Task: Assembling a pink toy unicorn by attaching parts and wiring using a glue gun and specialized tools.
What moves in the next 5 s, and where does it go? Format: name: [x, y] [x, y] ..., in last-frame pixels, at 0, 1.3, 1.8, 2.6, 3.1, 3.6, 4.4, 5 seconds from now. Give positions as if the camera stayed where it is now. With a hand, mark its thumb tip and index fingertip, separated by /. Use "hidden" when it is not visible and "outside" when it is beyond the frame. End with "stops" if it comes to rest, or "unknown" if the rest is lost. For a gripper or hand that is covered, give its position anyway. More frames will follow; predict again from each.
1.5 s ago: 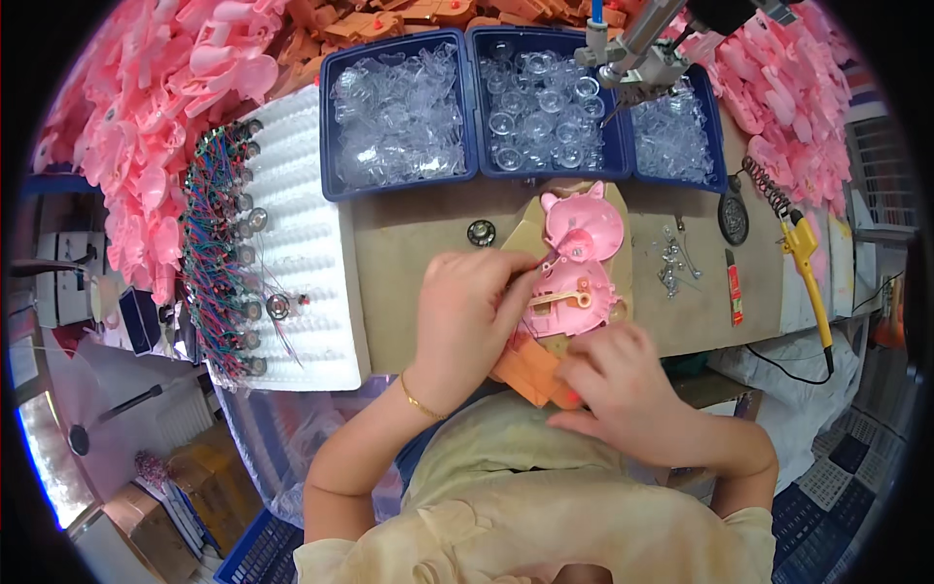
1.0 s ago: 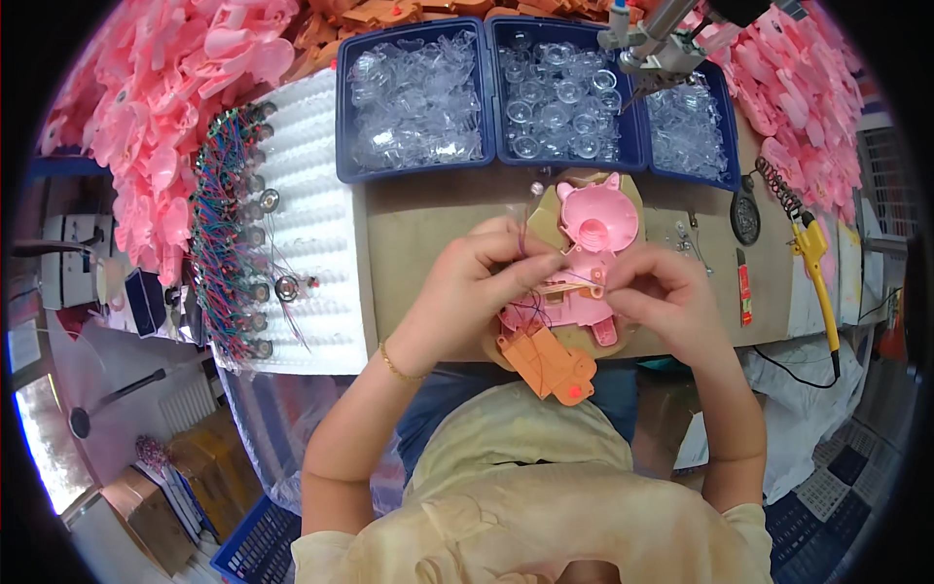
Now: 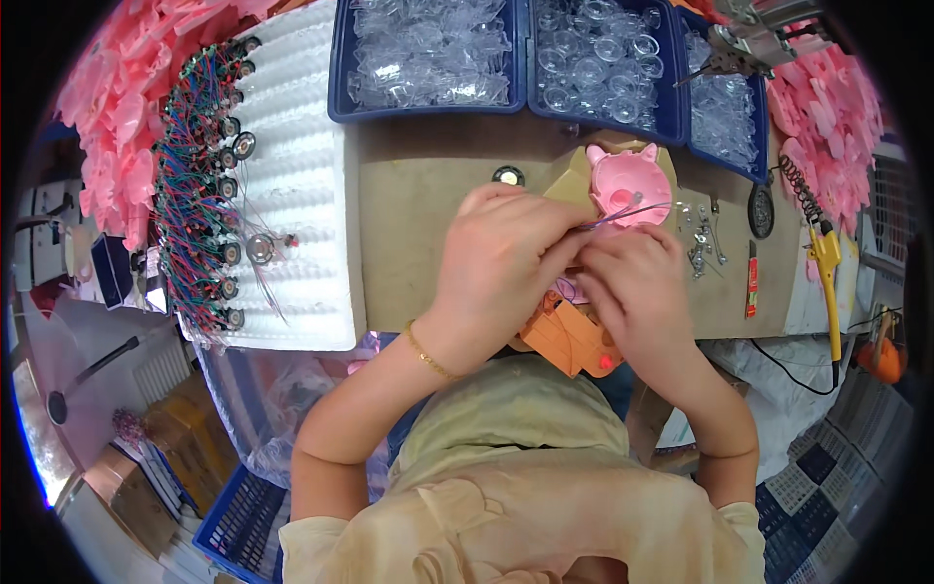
orange gearbox module: [566, 339] [566, 339] [566, 339] [566, 339] [566, 339] [592, 308] [588, 275] [599, 269]
thin colored wires with LEDs: [598, 223] [563, 209] [584, 203] [604, 216] [600, 205] [549, 166] [560, 192] [560, 192]
left hand: [582, 238]/[580, 219] [576, 233]/[571, 215] [572, 223]/[562, 209] [575, 226]/[578, 215] [573, 226]/[571, 212] [547, 188]/[547, 177] [515, 327]/[532, 289] [562, 303]/[587, 261]
right hand: [582, 282]/[583, 260] [639, 261]/[629, 243] [610, 267]/[609, 253] [601, 261]/[599, 250] [594, 275]/[596, 251] [609, 347]/[622, 276] [613, 314]/[604, 239] [628, 299]/[642, 240]

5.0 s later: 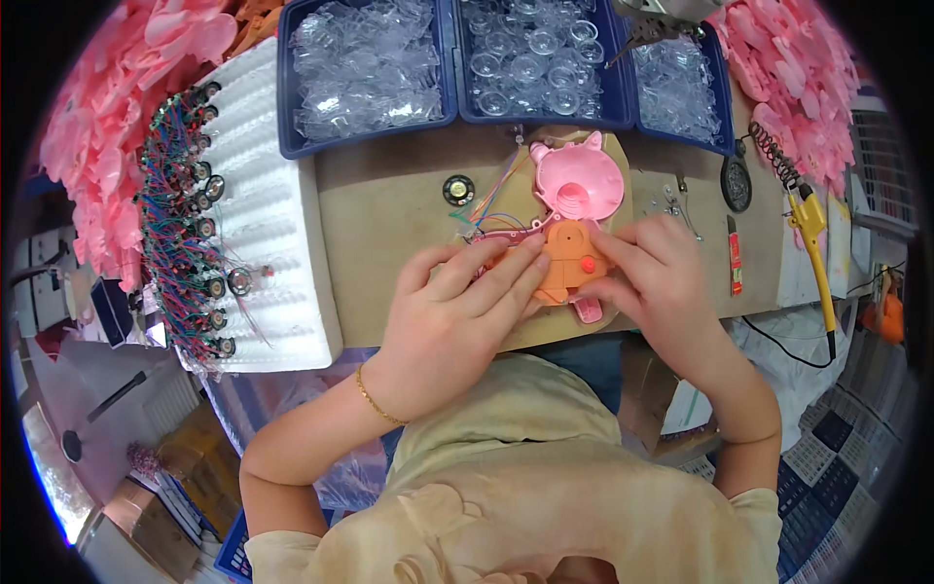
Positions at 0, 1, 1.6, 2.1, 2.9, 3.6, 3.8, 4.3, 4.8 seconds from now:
small round speaker: [458, 190] [458, 190] [484, 192] [564, 194] [592, 199] [568, 198] stops
thin colored wires with LEDs: [493, 197] [499, 216] [537, 255] [543, 237] [560, 257] [552, 235] [543, 230] [538, 235] [563, 258]
left hand: [523, 302]/[541, 258] [500, 238]/[483, 224] [495, 257]/[505, 224] [493, 248]/[496, 226] [510, 263]/[522, 245] [519, 252]/[514, 234] [511, 252]/[508, 234] [504, 253]/[505, 233] [511, 312]/[527, 269]
right hand: [594, 290]/[598, 229] [538, 208]/[531, 186] [517, 193]/[505, 183] [570, 205]/[577, 205] [590, 202]/[595, 185] [583, 208]/[588, 192] [580, 208]/[583, 188] [555, 324]/[538, 313] [613, 290]/[622, 248]

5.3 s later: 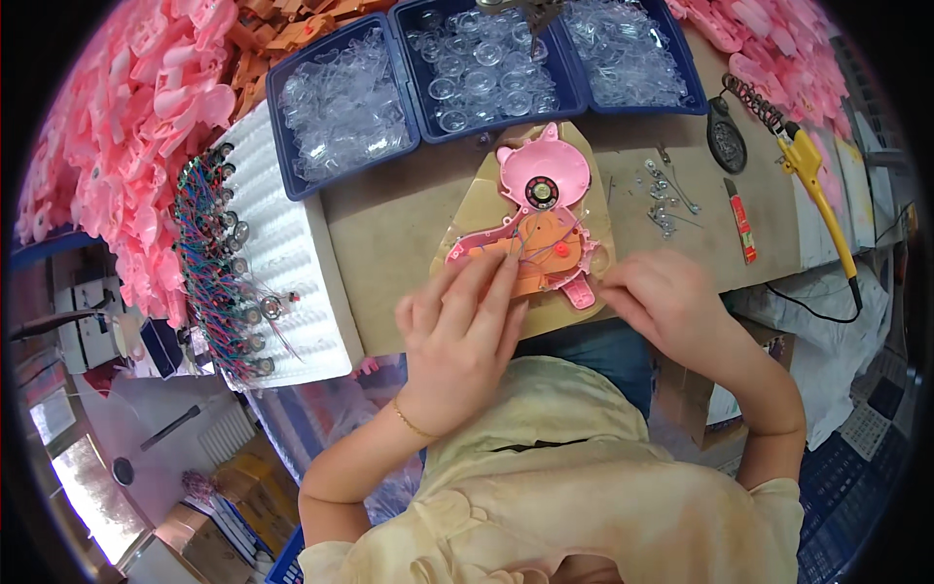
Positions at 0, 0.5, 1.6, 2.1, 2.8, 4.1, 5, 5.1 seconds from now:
thin colored wires with LEDs: [534, 255] [554, 273] [512, 266] [515, 264] stops
pink unicorn shell half with legs: hidden hidden hidden hidden hidden hidden [178, 71] [157, 67]
left hand: [514, 303]/[513, 261] [549, 235]/[538, 219] [534, 323]/[554, 287] [541, 320]/[548, 297] [547, 319]/[562, 287] outside [177, 91]/[170, 93] [159, 101]/[157, 105]
right hand: [607, 298]/[611, 284] [606, 291]/[609, 284] [600, 265]/[601, 248] [601, 255]/[596, 240] [601, 258]/[599, 243] [466, 111]/[463, 111] [640, 202]/[631, 156] [648, 214]/[643, 169]

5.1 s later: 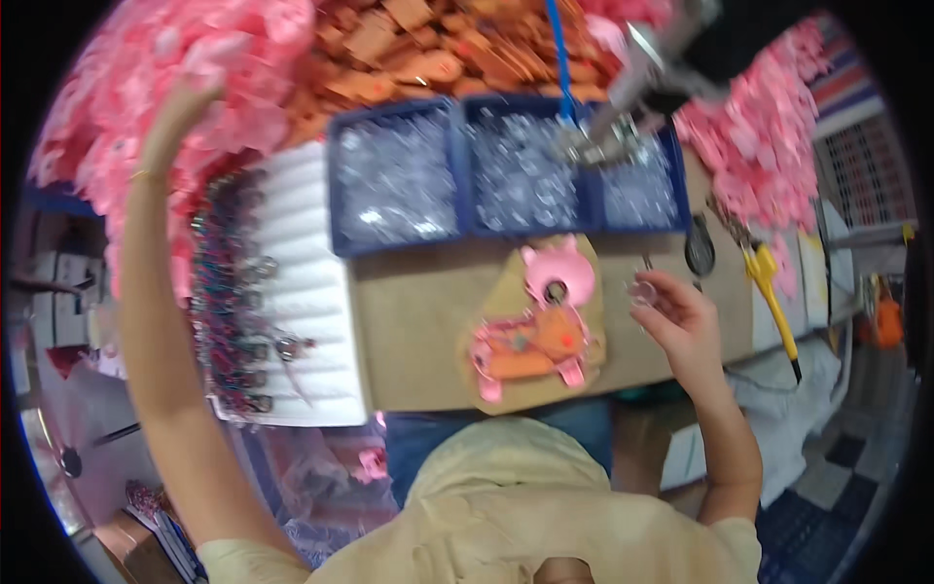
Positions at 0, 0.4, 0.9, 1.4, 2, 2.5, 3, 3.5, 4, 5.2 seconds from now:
thin colored wires with LEDs: [521, 340] [521, 340] [521, 340] [526, 343] [542, 345] [531, 371] [503, 362] [508, 361] hidden [527, 359]
clear round plastic piece: [644, 292] [595, 357] [588, 347] hidden hidden hidden hidden hidden hidden hidden
pink unicorn shell half with legs: [216, 61] [207, 262] [376, 322] [409, 331] [438, 330] [495, 324] [501, 328] [501, 329] [499, 323] [507, 330]
left hand: [209, 100]/[203, 102] [190, 309]/[199, 251] [377, 369]/[383, 310] [416, 375]/[416, 319] [448, 363]/[442, 320] [492, 366]/[478, 342] [507, 377]/[496, 351] [506, 373]/[495, 347] [502, 373]/[494, 352] [516, 370]/[504, 346]
right hand: [633, 315]/[633, 280] [594, 380]/[606, 354] [593, 363]/[607, 332] [582, 360]/[588, 343] [580, 362]/[565, 346] [542, 373]/[538, 362] [531, 370]/[532, 358] [527, 370]/[536, 361] [523, 366]/[535, 359] [553, 372]/[563, 358]

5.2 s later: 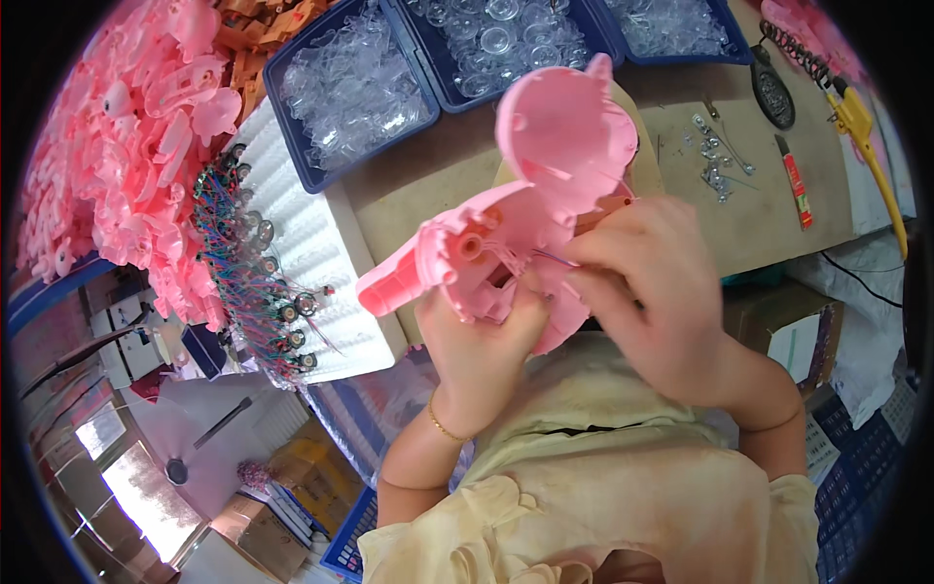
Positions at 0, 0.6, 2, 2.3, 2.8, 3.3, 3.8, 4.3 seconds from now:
thin colored wires with LEDs: [552, 257] [549, 234] stops
clear round plastic piece: hidden [641, 225] [646, 231] [641, 229] [629, 240] [614, 255] [624, 236] [632, 223]
pink unicorn shell half with legs: [511, 222] [527, 201] [543, 201] [566, 158] [607, 197] [626, 191] [536, 230] [540, 227]
left hand: [535, 276]/[512, 245] [517, 264]/[501, 223] [525, 277]/[507, 223] [503, 268]/[502, 190] [563, 254]/[567, 230] [548, 277]/[552, 234] [566, 313]/[560, 274] [554, 316]/[556, 278]
right hand: [587, 272]/[592, 252] [643, 252]/[654, 213] [659, 222]/[651, 207] [675, 217]/[665, 203] [611, 279]/[545, 214] [582, 240]/[575, 215] [525, 269]/[526, 228] [637, 278]/[637, 242]

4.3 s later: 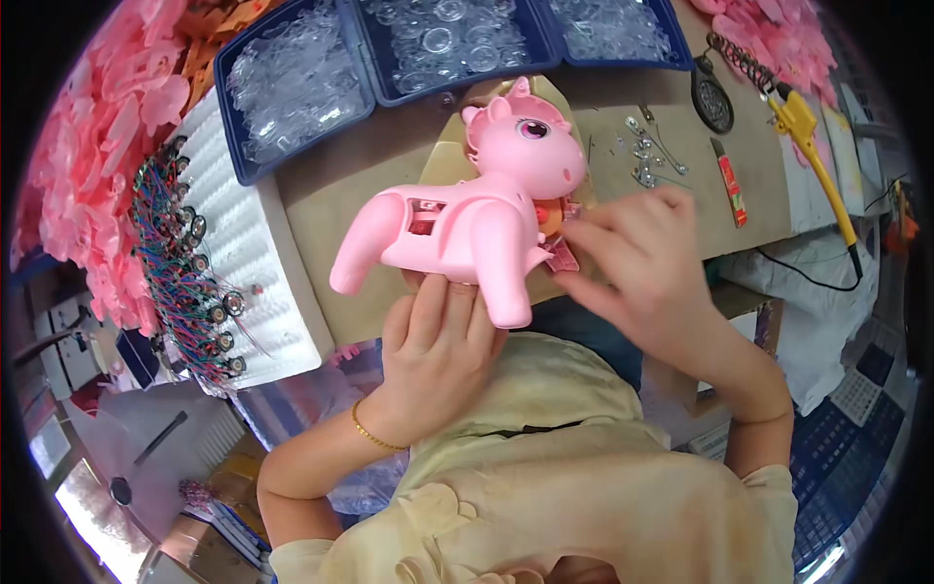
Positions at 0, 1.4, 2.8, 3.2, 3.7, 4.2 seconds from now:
pink unicorn shell half with legs: [474, 219] [474, 219] [519, 187] [559, 163] [524, 204] [533, 205]
left hand: [490, 311]/[493, 272] [494, 317]/[516, 274] [505, 309]/[526, 256] [504, 290]/[536, 239] [531, 290]/[543, 246] [438, 308]/[430, 268]
right hand: [575, 270]/[576, 232] [603, 212]/[591, 204] [502, 188]/[484, 142] [506, 195]/[498, 162] [533, 266]/[458, 192] [566, 254]/[475, 188]

